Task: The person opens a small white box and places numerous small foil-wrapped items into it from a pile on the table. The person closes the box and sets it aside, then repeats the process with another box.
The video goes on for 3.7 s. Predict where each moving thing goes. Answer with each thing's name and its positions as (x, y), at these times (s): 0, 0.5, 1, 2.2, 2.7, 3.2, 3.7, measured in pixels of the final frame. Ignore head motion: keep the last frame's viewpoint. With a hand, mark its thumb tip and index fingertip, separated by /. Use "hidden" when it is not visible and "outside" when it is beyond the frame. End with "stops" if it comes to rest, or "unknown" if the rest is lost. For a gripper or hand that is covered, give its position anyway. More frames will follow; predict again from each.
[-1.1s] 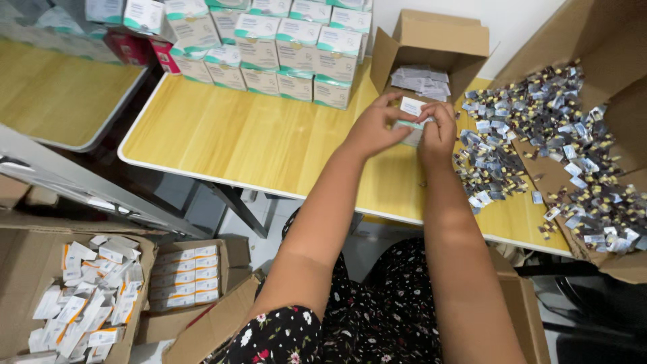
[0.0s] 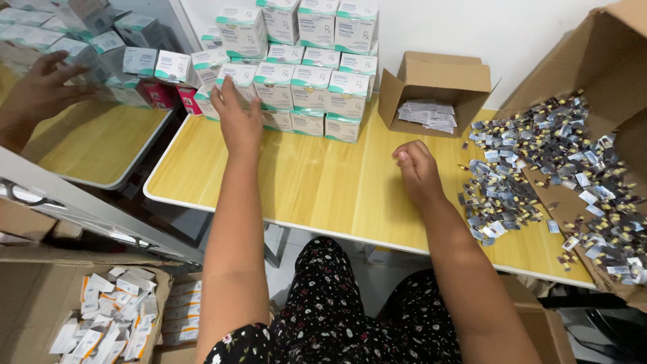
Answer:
pile of small foil-wrapped items: (546, 177) (546, 177) (580, 183) (573, 179) (571, 182) (571, 173) (561, 171)
left hand: (256, 98)/(227, 75) (393, 211)/(371, 162) (486, 248)/(473, 175) (497, 254)/(514, 190) (500, 253)/(509, 193) (503, 251)/(514, 189) (501, 236)/(502, 183)
right hand: (401, 152)/(397, 157) (431, 153)/(435, 144) (527, 220)/(547, 195) (614, 189)/outside (638, 225)/outside (584, 200)/(628, 204) (505, 179)/(526, 176)

